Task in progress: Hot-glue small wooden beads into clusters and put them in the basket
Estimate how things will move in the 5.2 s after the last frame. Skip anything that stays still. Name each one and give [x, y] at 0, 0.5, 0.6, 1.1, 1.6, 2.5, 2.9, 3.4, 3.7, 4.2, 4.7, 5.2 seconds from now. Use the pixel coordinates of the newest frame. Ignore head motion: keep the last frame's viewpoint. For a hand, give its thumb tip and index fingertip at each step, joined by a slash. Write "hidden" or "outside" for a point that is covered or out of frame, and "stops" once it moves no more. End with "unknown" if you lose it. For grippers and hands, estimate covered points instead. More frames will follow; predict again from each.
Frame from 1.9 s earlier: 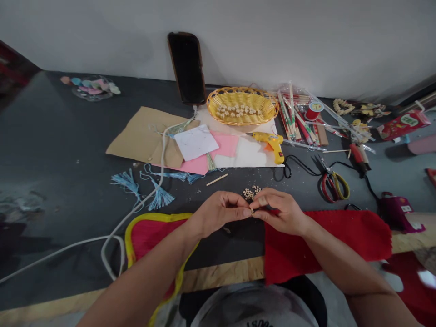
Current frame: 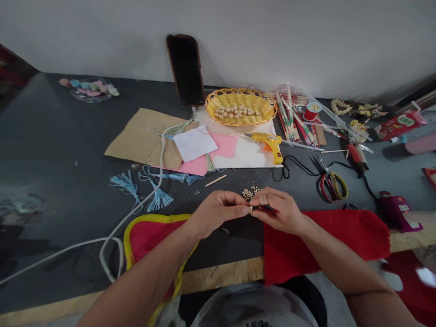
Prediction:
yellow hot glue gun: [270, 143] [270, 143] [270, 143] [280, 145] [289, 174] [277, 183] [276, 183] [277, 184] [277, 184] [277, 184] [276, 185] [280, 146]
small wooden bead cluster: [251, 209] [244, 193] [242, 191] [241, 192] [236, 187] stops
left hand: [252, 210]/[248, 214] [244, 194]/[243, 197] [243, 191]/[241, 194] [242, 191]/[241, 195] [237, 186]/[234, 190] stops
right hand: [253, 214]/[250, 206] [289, 162]/[286, 152] [279, 157]/[281, 149] [285, 157]/[284, 152] [291, 198]/[278, 184] [285, 201]/[273, 203] [284, 202]/[274, 204] [284, 202]/[275, 205] [284, 202]/[275, 204] [284, 202]/[275, 204] [283, 203]/[274, 204] [281, 157]/[282, 157]

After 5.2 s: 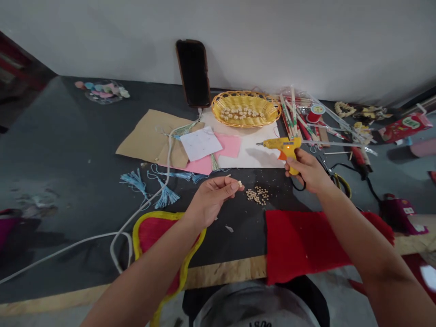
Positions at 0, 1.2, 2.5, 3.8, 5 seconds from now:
small wooden bead cluster: [240, 184] [242, 185] [253, 199] [254, 201] [255, 206]
left hand: [242, 184]/[240, 187] [243, 185]/[241, 188] [254, 200]/[253, 201] [254, 200]/[252, 202] [256, 207]/[252, 210]
right hand: [286, 157]/[286, 158] [254, 193]/[255, 193] [263, 199]/[259, 201] [261, 202]/[258, 203] [259, 210]/[256, 198]

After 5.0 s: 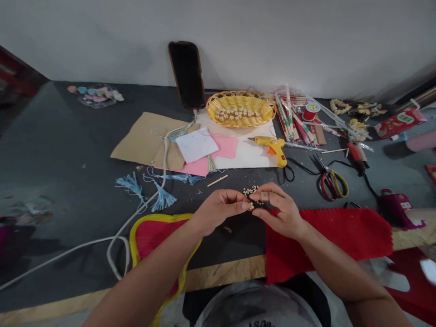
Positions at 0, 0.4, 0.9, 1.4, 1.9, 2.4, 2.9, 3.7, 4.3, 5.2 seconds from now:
yellow hot glue gun: [273, 144] [273, 144] [273, 144] [273, 144] [273, 144] [273, 144] [273, 144] [286, 143] [291, 192] [284, 196]
small wooden bead cluster: [251, 206] [252, 207] [252, 206] [251, 206] [251, 208] [251, 208] [249, 204] [243, 197] [237, 191] [241, 195]
left hand: [252, 206]/[249, 209] [252, 205]/[248, 209] [252, 206]/[248, 208] [252, 206]/[249, 207] [252, 207]/[248, 209] [252, 208]/[249, 210] [250, 202]/[249, 205] [244, 199]/[244, 198] [238, 190]/[238, 191] [241, 195]/[240, 196]
right hand: [255, 209]/[251, 198] [253, 210]/[251, 203] [253, 210]/[251, 203] [253, 209]/[250, 203] [252, 210]/[250, 205] [252, 210]/[249, 206] [283, 178]/[279, 170] [291, 156]/[294, 150] [295, 204]/[283, 186] [289, 208]/[278, 185]

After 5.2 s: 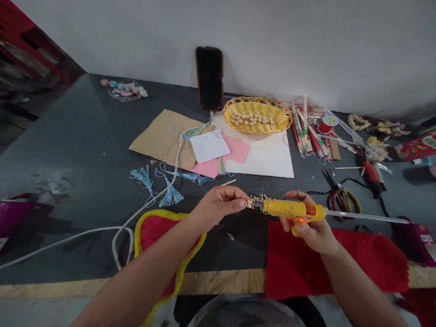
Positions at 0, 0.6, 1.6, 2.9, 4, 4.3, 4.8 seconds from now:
yellow hot glue gun: [294, 211] [295, 211] [295, 212] [296, 212] [281, 156] [284, 158] [284, 158]
right hand: [299, 224]/[288, 197] [298, 226]/[288, 197] [296, 225]/[288, 200] [299, 225]/[289, 199] [287, 162]/[288, 155] [289, 185]/[285, 181] [269, 199]/[266, 204]

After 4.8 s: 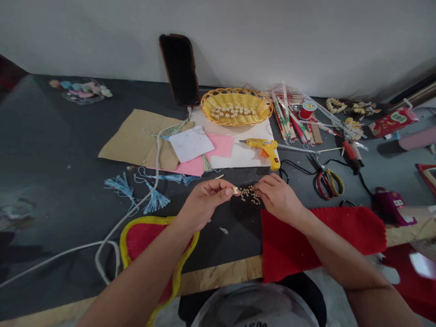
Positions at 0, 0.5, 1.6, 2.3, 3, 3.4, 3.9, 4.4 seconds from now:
small wooden bead cluster: [236, 190] [237, 191] [243, 200] [243, 201] [245, 204] [247, 208] stops
left hand: [235, 191]/[235, 192] [237, 191]/[237, 191] [242, 200]/[243, 200] [242, 201]/[243, 201] [245, 204]/[243, 206] [247, 208]/[243, 211] [248, 209]/[245, 210] [248, 209]/[243, 214]
right hand: [258, 190]/[256, 195] [257, 191]/[259, 197] [252, 200]/[248, 203] [252, 202]/[248, 203] [248, 211]/[246, 197] [248, 211]/[246, 207] stops

